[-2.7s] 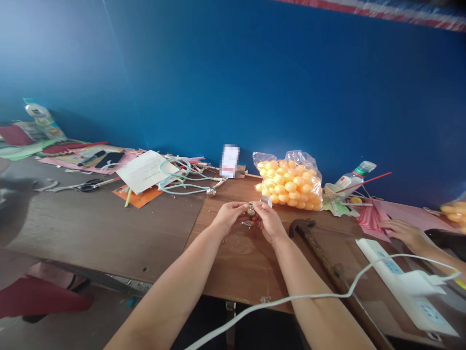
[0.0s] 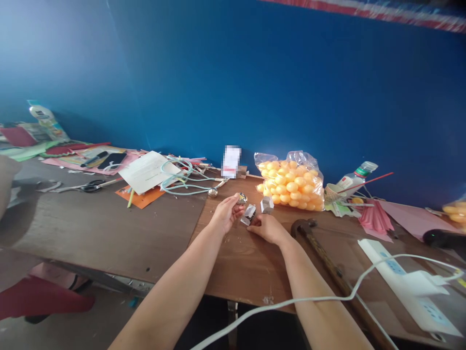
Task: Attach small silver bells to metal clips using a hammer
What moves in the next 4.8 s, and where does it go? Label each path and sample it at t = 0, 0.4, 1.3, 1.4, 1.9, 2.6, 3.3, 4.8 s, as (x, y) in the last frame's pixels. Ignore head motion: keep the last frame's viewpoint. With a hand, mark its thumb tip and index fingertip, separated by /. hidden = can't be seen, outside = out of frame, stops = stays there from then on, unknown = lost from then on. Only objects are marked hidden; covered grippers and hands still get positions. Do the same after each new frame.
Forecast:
thin metal clip: hidden hidden hidden (256, 221) (258, 205) stops
left hand: (239, 194)/(240, 198) (238, 196)/(243, 198) (239, 197)/(243, 200) (238, 197)/(243, 200) (239, 196)/(244, 198) (243, 198)/(248, 199) (244, 199)/(249, 199) (242, 198)/(250, 195)
right hand: (248, 229)/(252, 229) (252, 227)/(254, 228) (255, 225)/(257, 226) (256, 222)/(257, 224) (261, 204)/(261, 205) (259, 206)/(256, 205) (261, 204)/(258, 205) (262, 205)/(259, 202)

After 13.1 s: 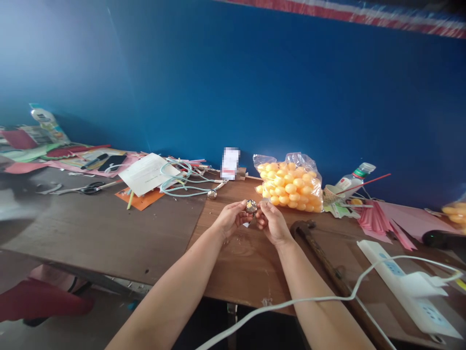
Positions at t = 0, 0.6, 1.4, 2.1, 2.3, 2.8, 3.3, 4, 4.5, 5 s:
small silver bell: (251, 206) (251, 206) (251, 204) (238, 197) (239, 197) (240, 199) (240, 199) (242, 201) (244, 201) (248, 204)
left hand: (247, 201)/(252, 205) (245, 201)/(252, 203) (249, 202)/(253, 201) (233, 194)/(236, 196) (233, 194)/(236, 197) (236, 196)/(238, 199) (235, 196)/(239, 198) (237, 197)/(240, 199) (239, 199)/(243, 201) (245, 202)/(248, 201)
right hand: (261, 203)/(260, 208) (260, 205)/(260, 208) (257, 205)/(259, 207) (249, 216)/(247, 215) (243, 217)/(245, 218) (247, 218)/(246, 218) (250, 214)/(250, 217) (259, 208)/(261, 207) (259, 207)/(256, 205) (258, 206)/(256, 202)

